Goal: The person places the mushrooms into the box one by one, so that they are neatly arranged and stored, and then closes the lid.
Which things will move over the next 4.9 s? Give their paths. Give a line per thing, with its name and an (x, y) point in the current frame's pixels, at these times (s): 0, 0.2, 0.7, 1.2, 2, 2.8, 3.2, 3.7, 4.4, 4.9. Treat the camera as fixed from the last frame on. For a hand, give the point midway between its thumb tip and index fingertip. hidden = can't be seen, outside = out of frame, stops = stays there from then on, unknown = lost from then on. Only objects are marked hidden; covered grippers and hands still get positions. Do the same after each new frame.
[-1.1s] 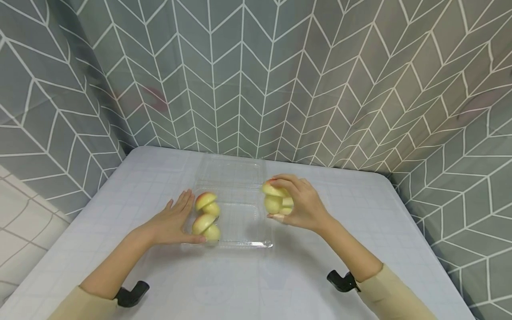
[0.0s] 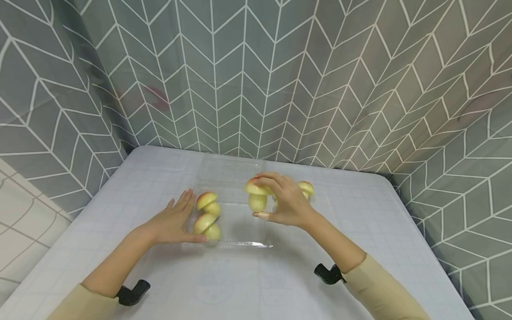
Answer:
yellow toy mushroom with red-tipped cap: (258, 195) (255, 194) (249, 192) (245, 194) (235, 204) (233, 207) stops
right hand: (252, 199) (249, 199) (243, 197) (239, 200) (230, 210) (227, 213) (227, 213) (225, 213) (240, 204) (258, 200)

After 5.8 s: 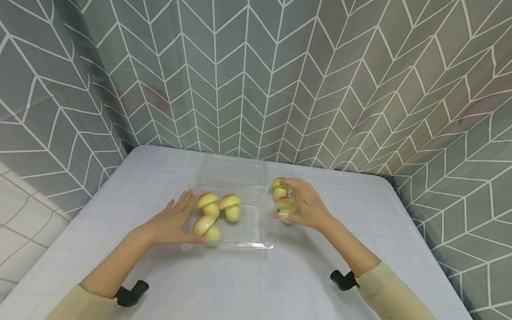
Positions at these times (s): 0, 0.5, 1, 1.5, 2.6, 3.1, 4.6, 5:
yellow toy mushroom with red-tipped cap: (286, 209) (286, 209) (286, 209) (286, 209) (288, 211) (289, 211) (275, 201) (267, 203)
right hand: (276, 201) (280, 199) (283, 203) (283, 207) (283, 214) (284, 214) (269, 202) (262, 205)

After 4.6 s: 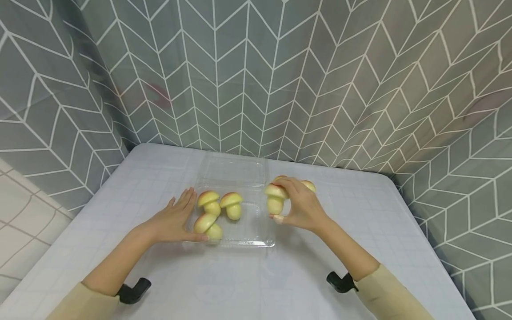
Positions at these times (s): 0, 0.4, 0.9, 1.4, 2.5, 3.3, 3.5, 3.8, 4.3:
yellow toy mushroom with red-tipped cap: (276, 199) (268, 202) (258, 206) (247, 209) (235, 224) stops
right hand: (270, 201) (263, 203) (253, 209) (242, 213) (229, 228) (229, 228) (231, 227) (233, 226) (247, 215)

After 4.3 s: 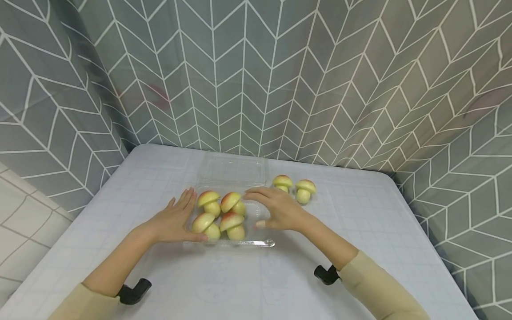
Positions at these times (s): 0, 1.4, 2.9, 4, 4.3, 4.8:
right hand: (247, 215) (287, 193) (303, 189) (299, 193) stops

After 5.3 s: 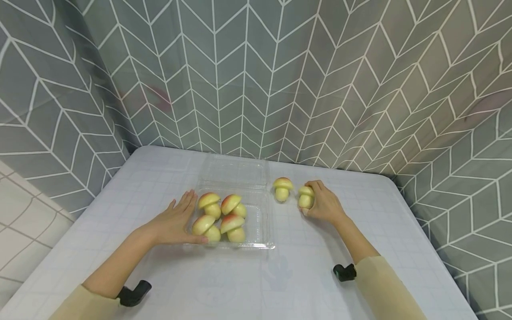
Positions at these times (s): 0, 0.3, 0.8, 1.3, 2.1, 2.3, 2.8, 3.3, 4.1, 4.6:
yellow toy mushroom with red-tipped cap: (306, 197) (306, 193) (301, 187) (291, 184) (268, 191) (265, 192) (263, 196) (260, 198) (255, 206) (252, 208)
right hand: (303, 198) (304, 194) (298, 189) (288, 185) (264, 192) (261, 194) (258, 198) (256, 200) (251, 208) (250, 209)

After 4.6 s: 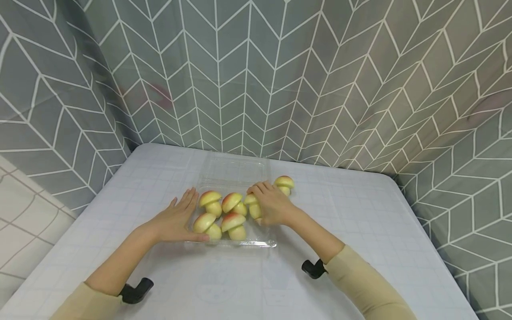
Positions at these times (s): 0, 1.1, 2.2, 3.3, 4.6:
right hand: (251, 207) (251, 205) (280, 188) (285, 185) (279, 190)

